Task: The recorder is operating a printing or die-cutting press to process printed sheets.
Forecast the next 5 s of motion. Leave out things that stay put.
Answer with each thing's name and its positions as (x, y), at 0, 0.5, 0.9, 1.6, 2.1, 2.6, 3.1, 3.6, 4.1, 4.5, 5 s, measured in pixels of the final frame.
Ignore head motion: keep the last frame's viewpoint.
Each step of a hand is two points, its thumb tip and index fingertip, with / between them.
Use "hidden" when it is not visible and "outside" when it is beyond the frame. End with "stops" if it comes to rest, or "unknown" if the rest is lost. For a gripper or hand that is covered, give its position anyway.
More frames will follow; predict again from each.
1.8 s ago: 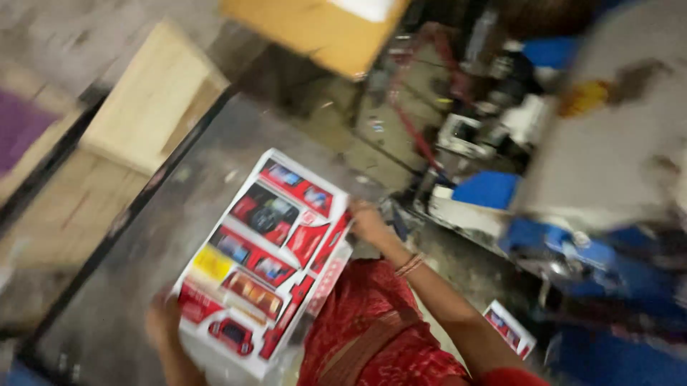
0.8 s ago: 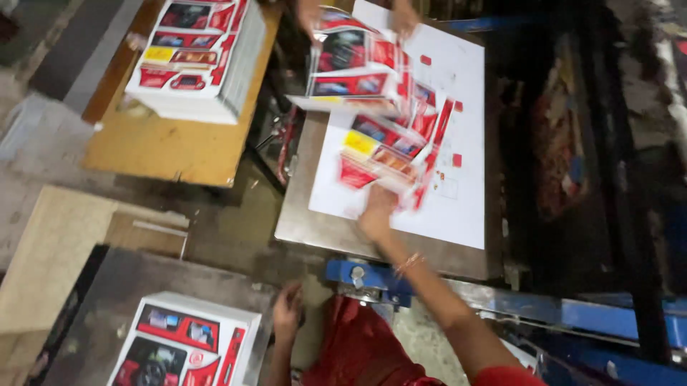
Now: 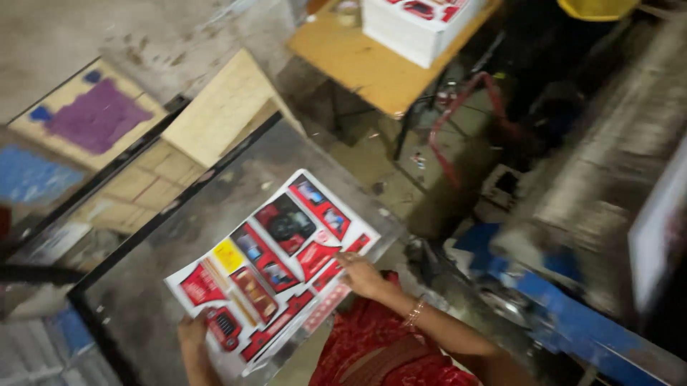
red car sticker sheet: (274, 268) (284, 268) (290, 243) (290, 243) (290, 243) hidden hidden hidden hidden hidden hidden
red car sticker sheet: hidden hidden hidden (656, 139) (368, 199) (276, 260) (278, 253) (322, 216) (322, 216) (322, 216) hidden
red car sticker sheet: (421, 6) (421, 6) (421, 6) (421, 6) (421, 6) hidden hidden hidden (560, 163) (354, 186) (287, 248)
left hand: (206, 305)/(202, 302) (197, 273)/(202, 272) (243, 252)/(231, 249) (449, 227)/(449, 217) (271, 241)/(273, 241) (205, 277)/(183, 275) (206, 259)/(199, 258) (359, 197)/(358, 189) (453, 218)/(458, 213) (300, 214)/(301, 220) (221, 251)/(215, 250)
right hand: (339, 278)/(336, 252) (365, 255)/(371, 228) (437, 252)/(435, 248) (549, 186)/(587, 175) (420, 230)/(417, 222) (359, 266)/(350, 218) (374, 250)/(379, 222) outside (519, 185)/(549, 172) (430, 212)/(427, 200) (305, 271)/(300, 235)

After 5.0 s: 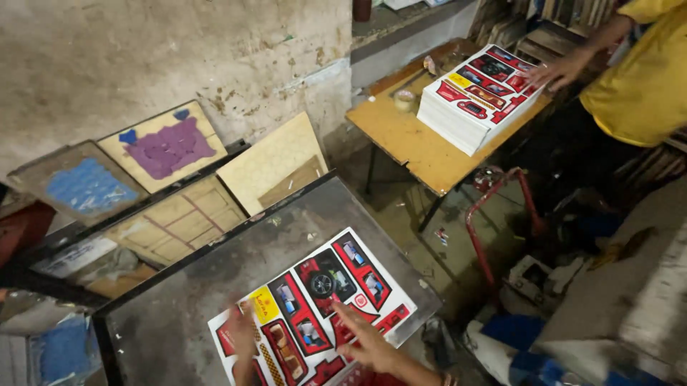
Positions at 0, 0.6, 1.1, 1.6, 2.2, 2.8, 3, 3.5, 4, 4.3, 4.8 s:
red car sticker sheet: (311, 316) (318, 299) (318, 299) (318, 299) hidden hidden hidden hidden hidden hidden hidden
red car sticker sheet: hidden hidden hidden (613, 274) (314, 321) (317, 309) stops
left hand: (251, 308)/(245, 305) (369, 285)/(387, 294) (505, 319)/(513, 337) (479, 317)/(485, 318) (252, 348)/(245, 345) (224, 301)/(223, 296) (223, 301)/(218, 302) (215, 308)/(211, 310) (215, 310)/(212, 314) (219, 303)/(216, 307) (358, 284)/(341, 264)
right hand: (338, 351)/(338, 310) (365, 383)/(368, 323) outside/(643, 358) (550, 309)/(586, 296) (408, 334)/(403, 316) (389, 320)/(396, 287) (368, 327)/(374, 285) (279, 291)/(282, 260) (320, 277)/(322, 252) (337, 294)/(339, 269) (384, 273)/(391, 266)

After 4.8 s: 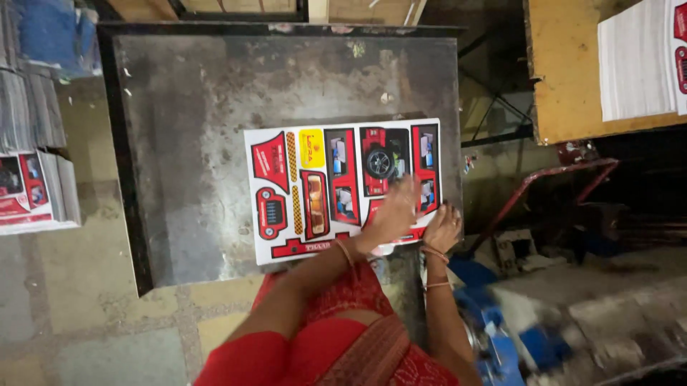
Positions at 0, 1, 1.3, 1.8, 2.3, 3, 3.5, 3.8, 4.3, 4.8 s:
red car sticker sheet: hidden hidden hidden outside (417, 276) (352, 223) (409, 253) (409, 253) (409, 253) hidden
red car sticker sheet: (680, 54) (680, 54) (680, 54) (680, 54) (680, 54) hidden hidden hidden (576, 327) (348, 218)
right hand: (442, 207)/(448, 202) (489, 362)/(492, 357) outside (540, 341)/(583, 341) (440, 302)/(445, 284) (420, 266)/(441, 250) (507, 353)/(510, 350) outside (508, 324)/(542, 316) (430, 276)/(440, 260)

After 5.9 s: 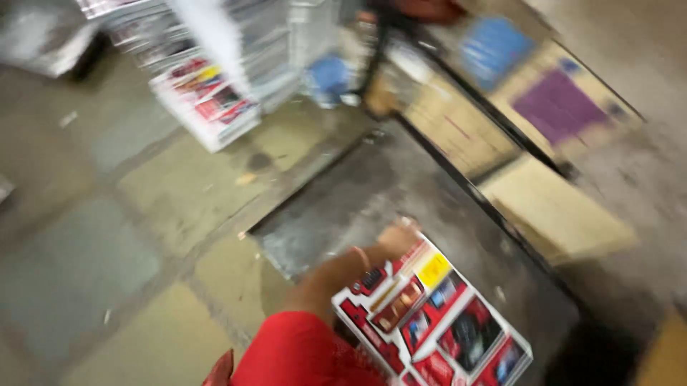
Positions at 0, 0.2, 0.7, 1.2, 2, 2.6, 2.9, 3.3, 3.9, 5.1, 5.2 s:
red car sticker sheet: outside outside outside outside outside outside outside outside (418, 260) outside outside
left hand: (414, 244)/(414, 235) (417, 254)/(417, 241) (412, 255)/(409, 248) (400, 225)/(401, 221) (484, 348)/(487, 340) outside outside outside (357, 187)/(360, 180) outside outside

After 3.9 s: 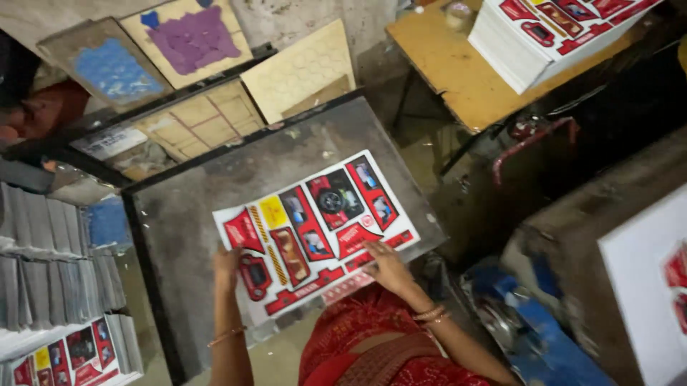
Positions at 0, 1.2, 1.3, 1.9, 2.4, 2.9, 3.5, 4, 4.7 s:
red car sticker sheet: (313, 234) (500, 233) (500, 233) (500, 233) hidden hidden hidden hidden hidden
red car sticker sheet: (676, 279) hidden hidden (610, 247) (331, 230) (316, 228) (335, 217) stops
red car sticker sheet: (569, 16) (569, 16) (569, 16) (569, 16) (569, 16) (569, 16) (569, 16) (569, 16) (569, 214)
left hand: (239, 246)/(235, 239) (459, 223)/(463, 210) (470, 228)/(474, 216) (492, 241)/(488, 234) (246, 236)/(247, 227) (242, 205)/(244, 204) (398, 214)/(400, 203) (486, 245)/(490, 235) (341, 210)/(346, 205)
right hand: (365, 267)/(367, 241) outside outside (514, 260)/(540, 239) (393, 256)/(392, 235) (400, 243)/(410, 212) (513, 285)/(511, 285) outside (522, 267)/(581, 242)

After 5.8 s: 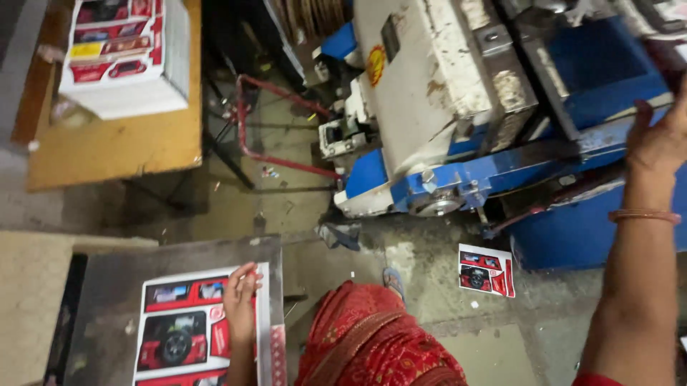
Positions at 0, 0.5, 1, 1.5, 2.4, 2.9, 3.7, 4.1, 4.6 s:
left hand: (249, 276)/(249, 263) (359, 193)/(365, 185) (498, 157)/(501, 131) (510, 133)/(494, 121) (672, 26)/outside (671, 33)/outside (680, 31)/outside (675, 19)/outside (656, 27)/outside
right hand: (644, 110)/outside (619, 91)/(648, 60) (627, 67)/(663, 31) (624, 58)/(655, 29) (623, 99)/(665, 89) (475, 128)/(497, 121) (470, 129)/(490, 113) (493, 119)/(502, 112) (499, 118)/(497, 119)

